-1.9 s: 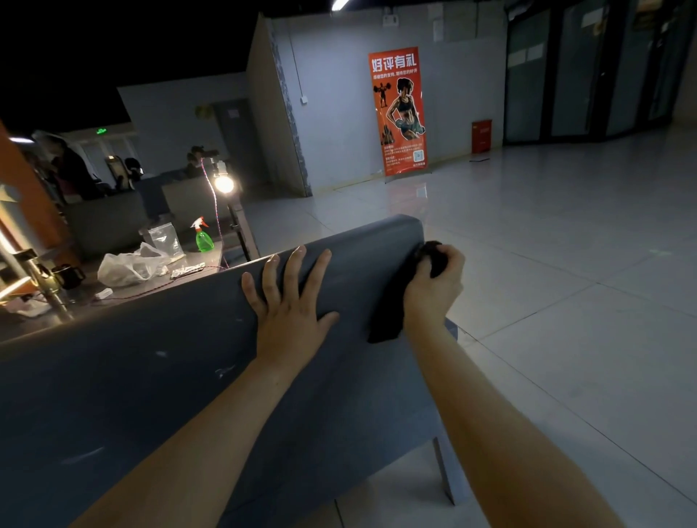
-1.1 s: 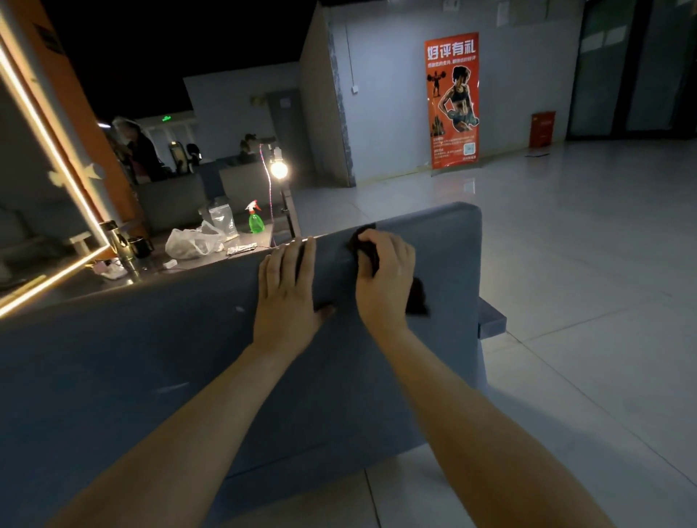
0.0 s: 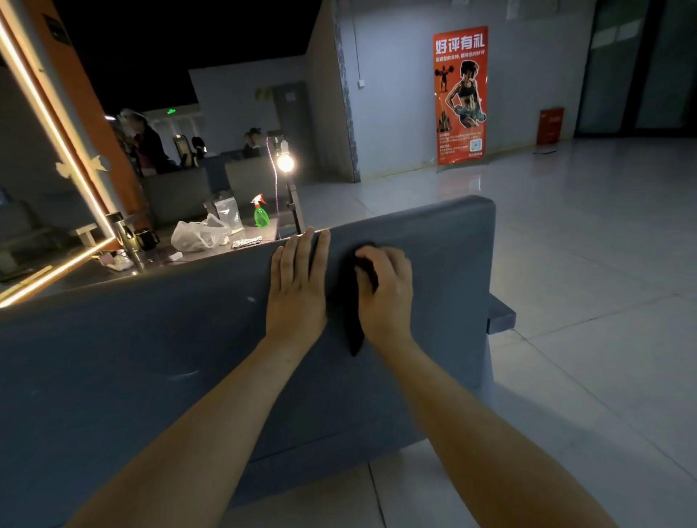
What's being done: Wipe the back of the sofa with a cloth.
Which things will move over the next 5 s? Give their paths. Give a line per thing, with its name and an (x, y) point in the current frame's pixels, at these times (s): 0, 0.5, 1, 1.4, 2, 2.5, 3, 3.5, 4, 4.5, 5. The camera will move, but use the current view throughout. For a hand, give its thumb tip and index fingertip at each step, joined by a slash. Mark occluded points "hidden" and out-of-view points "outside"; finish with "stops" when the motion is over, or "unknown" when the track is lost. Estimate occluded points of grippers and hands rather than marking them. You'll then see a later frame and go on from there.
dark brown cloth: (359, 291) (393, 349) (411, 348) (400, 291) (437, 358) (416, 337) (408, 297) (364, 378) (324, 281) (321, 367) (321, 354)
left hand: (315, 288)/(319, 233) (346, 313)/(339, 258) (393, 365)/(398, 336) (419, 308)/(409, 283) (437, 372)/(445, 354) (412, 352)/(411, 334) (398, 301)/(398, 279) (358, 369)/(362, 367) (325, 294)/(316, 274) (319, 358)/(314, 356) (315, 353)/(314, 338)
right hand: (364, 270)/(362, 254) (406, 339)/(393, 326) (455, 334)/(450, 322) (476, 318)/(484, 294) (476, 325)/(482, 300) (456, 312)/(483, 282) (435, 292)/(441, 274) (386, 318)/(403, 292) (350, 291)/(349, 291) (347, 322)/(350, 303) (337, 315)/(345, 311)

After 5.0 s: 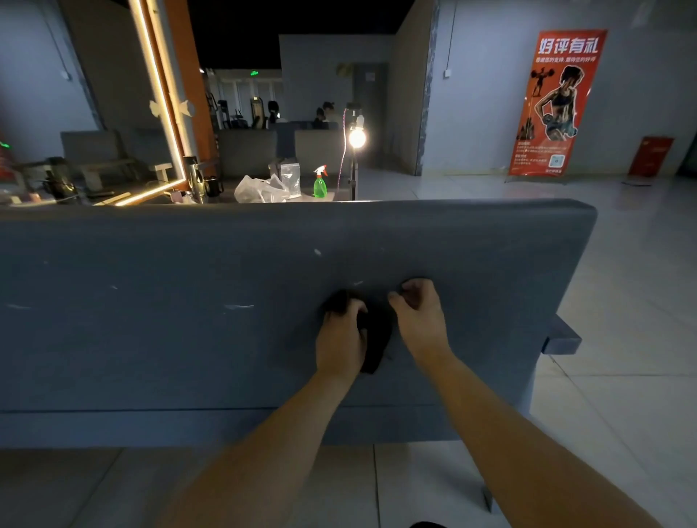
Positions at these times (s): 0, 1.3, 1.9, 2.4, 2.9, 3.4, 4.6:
dark brown cloth: (366, 326) (372, 305) (392, 253) (361, 321) (363, 313) (402, 263) (398, 280)
left hand: (360, 323)/(362, 309) (345, 294)/(327, 212) (340, 287)/(326, 212) (339, 288)/(329, 215) (335, 293)/(324, 221) (344, 305)/(324, 244) (345, 306)/(322, 245)
right hand: (393, 291)/(401, 289) (358, 307)/(358, 298) (376, 248)/(385, 240) (358, 313)/(362, 305) (351, 306)/(355, 300) (391, 246)/(400, 242) (392, 263)/(397, 261)

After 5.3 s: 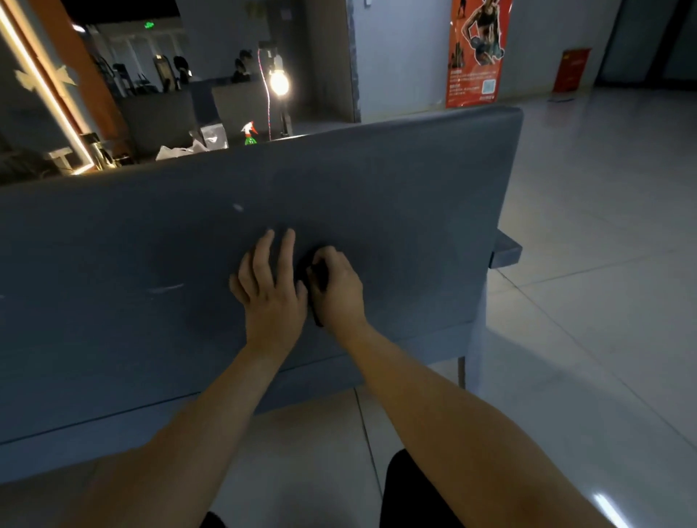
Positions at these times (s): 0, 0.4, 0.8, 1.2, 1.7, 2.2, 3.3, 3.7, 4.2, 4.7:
dark brown cloth: (319, 279) (429, 285) (380, 305) (463, 283) (374, 305) (375, 296) (253, 190) (260, 248) (251, 216) (190, 242)
left hand: (296, 281)/(280, 233) (367, 330)/(363, 281) (370, 333)/(363, 285) (358, 336)/(359, 284) (347, 335)/(348, 284) (349, 332)/(344, 283) (246, 217)/(250, 187) (255, 270)/(259, 244) (256, 232)/(240, 202) (195, 246)/(174, 241)
right hand: (314, 273)/(316, 266) (426, 289)/(427, 281) (379, 295)/(386, 291) (463, 275)/(469, 273) (381, 286)/(385, 287) (387, 279)/(389, 280) (291, 220)/(282, 231) (287, 227)/(281, 236) (287, 195)/(280, 213) (299, 204)/(295, 220)

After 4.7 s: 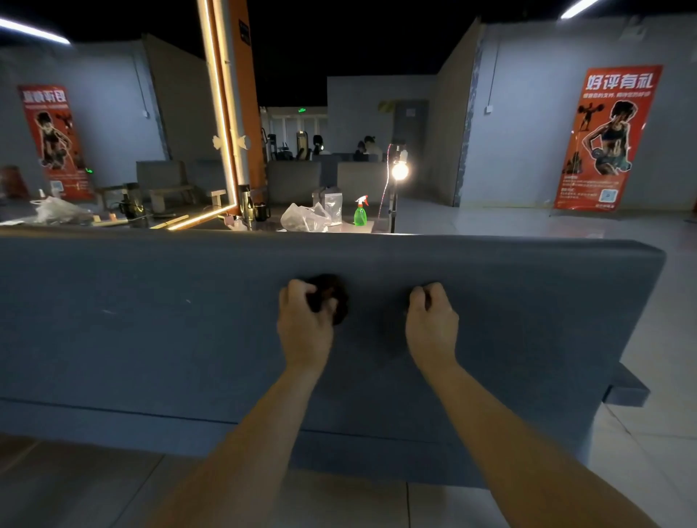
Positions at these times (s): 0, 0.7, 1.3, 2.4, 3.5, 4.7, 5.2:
dark brown cloth: (326, 298) (368, 296) (328, 328) (329, 351) (268, 306) (371, 327) (378, 379)
left hand: (328, 302)/(316, 295) (368, 300)/(357, 296) (320, 335)/(324, 318) (324, 358)/(325, 346) (268, 315)/(261, 298) (364, 340)/(369, 319) (375, 394)/(379, 376)
right hand: (420, 290)/(414, 302) (398, 298)/(392, 319) (355, 318)/(351, 335) (346, 321)/(355, 338) (346, 324)/(352, 339) (406, 328)/(410, 357) (426, 372)/(433, 399)

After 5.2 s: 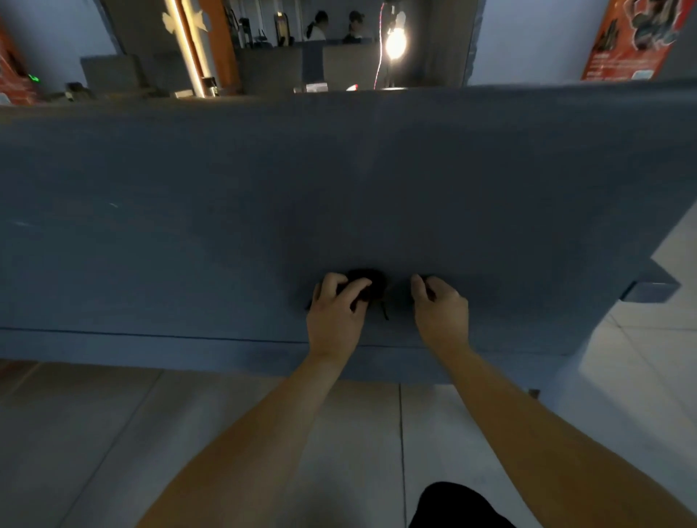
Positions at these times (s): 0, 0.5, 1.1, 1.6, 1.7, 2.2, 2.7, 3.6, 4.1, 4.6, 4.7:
dark brown cloth: (363, 287) (368, 324) (377, 348) (387, 310) (370, 309) (239, 319) (78, 263) (101, 227) (165, 237) (63, 208) (79, 208)
left hand: (360, 303)/(364, 285) (367, 330)/(371, 315) (383, 363)/(383, 337) (317, 339)/(300, 295) (314, 338)/(300, 295) (235, 339)/(241, 306) (74, 268)/(69, 247) (98, 231)/(96, 212) (161, 243)/(168, 232) (64, 211)/(43, 180) (84, 216)/(62, 182)
right hand: (417, 277)/(424, 306) (424, 318)/(430, 343) (374, 339)/(382, 331) (385, 302)/(391, 304) (365, 299)/(369, 302) (249, 294)/(248, 300) (136, 249)/(128, 254) (176, 239)/(174, 253) (190, 246)/(173, 243) (138, 223)/(129, 234) (148, 220)/(135, 228)

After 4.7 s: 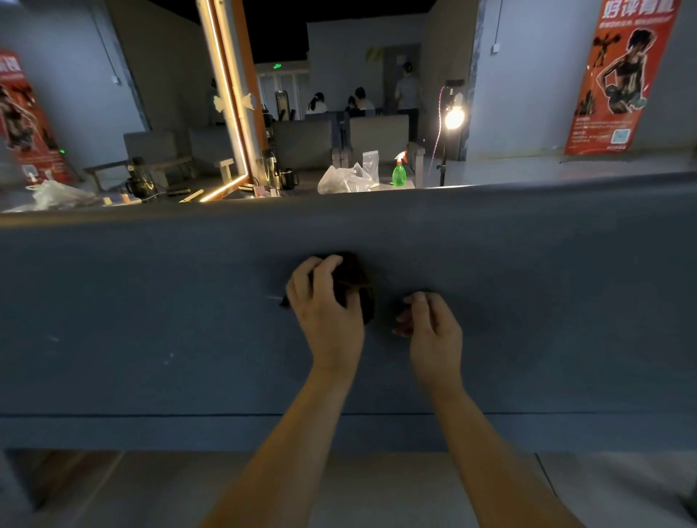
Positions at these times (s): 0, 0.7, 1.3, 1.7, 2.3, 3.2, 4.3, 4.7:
dark brown cloth: (348, 286) (415, 306) (446, 295) (471, 309) (425, 315) (375, 287) (329, 299) (315, 302)
left hand: (347, 294)/(340, 262) (402, 328)/(420, 286) (433, 320)/(418, 269) (422, 314)/(414, 271) (404, 322)/(387, 275) (342, 320)/(325, 271) (322, 321)/(312, 304) (313, 315)/(306, 298)
right hand: (422, 295)/(404, 304) (415, 308)/(427, 296) (455, 287)/(456, 272) (509, 292)/(513, 280) (440, 296)/(440, 284) (377, 274)/(380, 262) (339, 272)/(332, 260) (331, 280)/(320, 272)

